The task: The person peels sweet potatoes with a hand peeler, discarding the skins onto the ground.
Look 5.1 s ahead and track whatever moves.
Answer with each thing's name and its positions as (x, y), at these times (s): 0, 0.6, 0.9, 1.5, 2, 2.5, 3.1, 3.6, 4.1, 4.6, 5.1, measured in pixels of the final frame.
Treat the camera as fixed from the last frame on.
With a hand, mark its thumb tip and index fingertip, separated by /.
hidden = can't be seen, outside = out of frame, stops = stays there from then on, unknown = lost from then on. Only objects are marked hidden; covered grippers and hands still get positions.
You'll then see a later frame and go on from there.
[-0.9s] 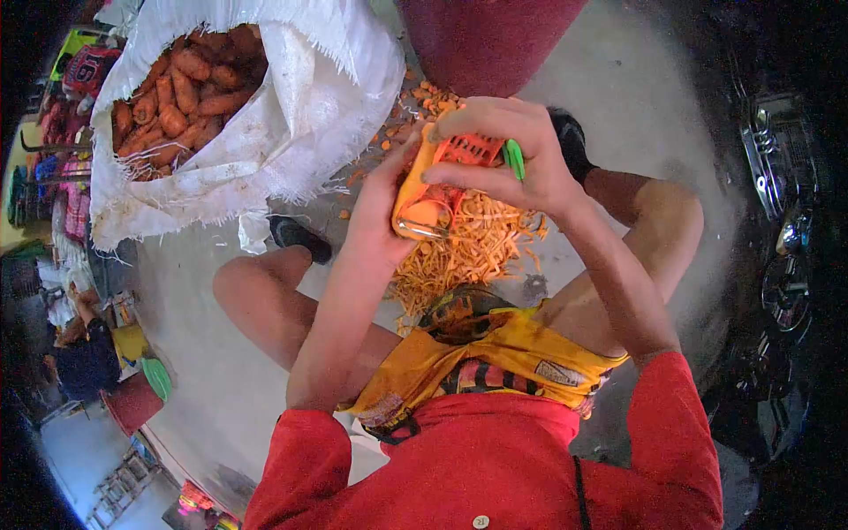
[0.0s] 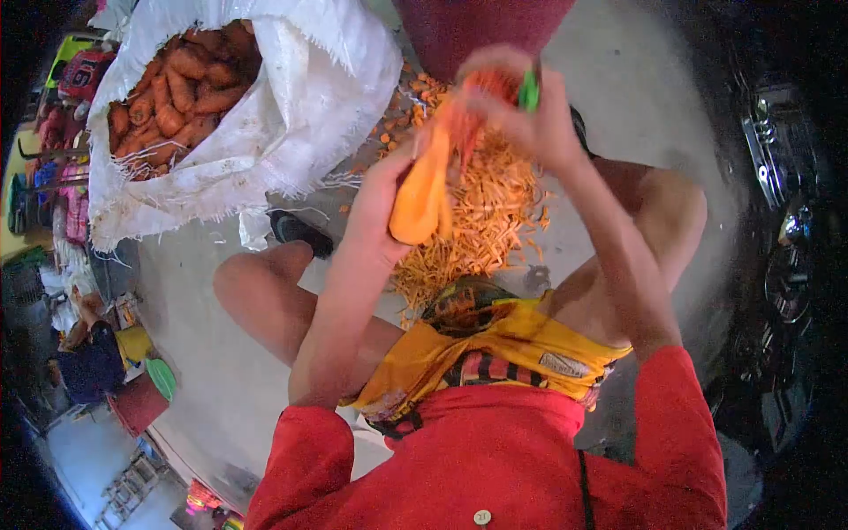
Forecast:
tapered orange carrot: (424, 183) (407, 124) (426, 112) (426, 123) (434, 154) outside hidden hidden hidden hidden hidden
thick orange carrot: (220, 101) (220, 101) (220, 101) (220, 101) (220, 101) (220, 101) (225, 103) (190, 65) (431, 110) (400, 146) (421, 170)
red-orange hand peeler: (474, 109) (490, 132) (477, 148) (463, 170) (516, 152) (517, 158) (514, 158) (505, 150) (480, 161) (510, 88) (463, 90)
green-handled knife: (530, 86) (491, 93) (472, 112) (455, 126) (513, 108) (502, 111) (500, 106) (499, 97) (483, 110) (538, 54) (515, 70)
left hand: (412, 135)/(438, 137) (399, 129)/(400, 115) (424, 115)/(423, 104) (443, 131)/(432, 118) (435, 166)/(430, 169) outside (214, 104)/(204, 85) (148, 66)/(187, 34) (448, 123)/(426, 112) (381, 107)/(400, 91) (406, 126)/(438, 121)
right hand: (454, 123)/(460, 92) (475, 114)/(487, 92) (471, 135)/(471, 106) (457, 144)/(461, 128) (504, 128)/(520, 117) (505, 131)/(522, 119) (510, 134)/(523, 113) (493, 127)/(512, 111) (470, 132)/(474, 114) (484, 82)/(503, 76) (448, 95)/(457, 66)

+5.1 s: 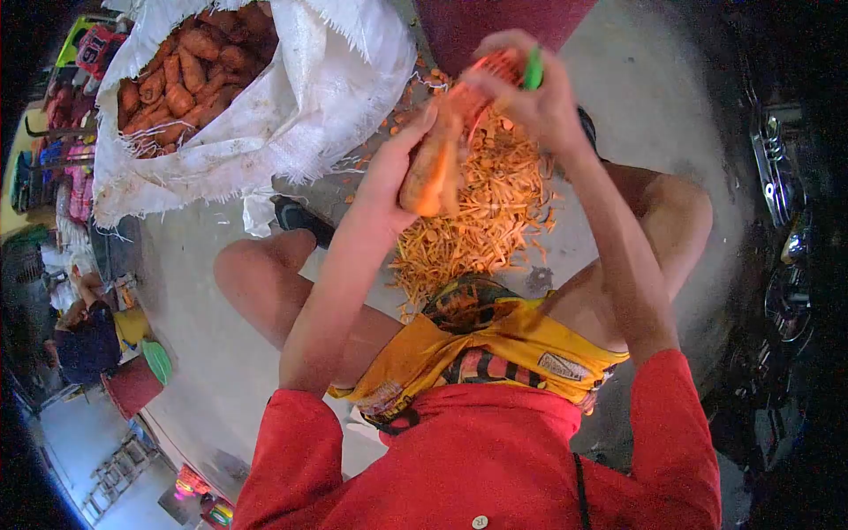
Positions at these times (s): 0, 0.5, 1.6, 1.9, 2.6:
red-orange hand peeler: (480, 83) (497, 69) (515, 63) (497, 78) (485, 94)
green-handled knife: (533, 68) (552, 53) (570, 52) (552, 63) (536, 75)
right hand: (464, 88)/(474, 60) (482, 60)/(496, 42) (498, 57)/(507, 42) (478, 65)/(495, 44) (469, 91)/(483, 67)

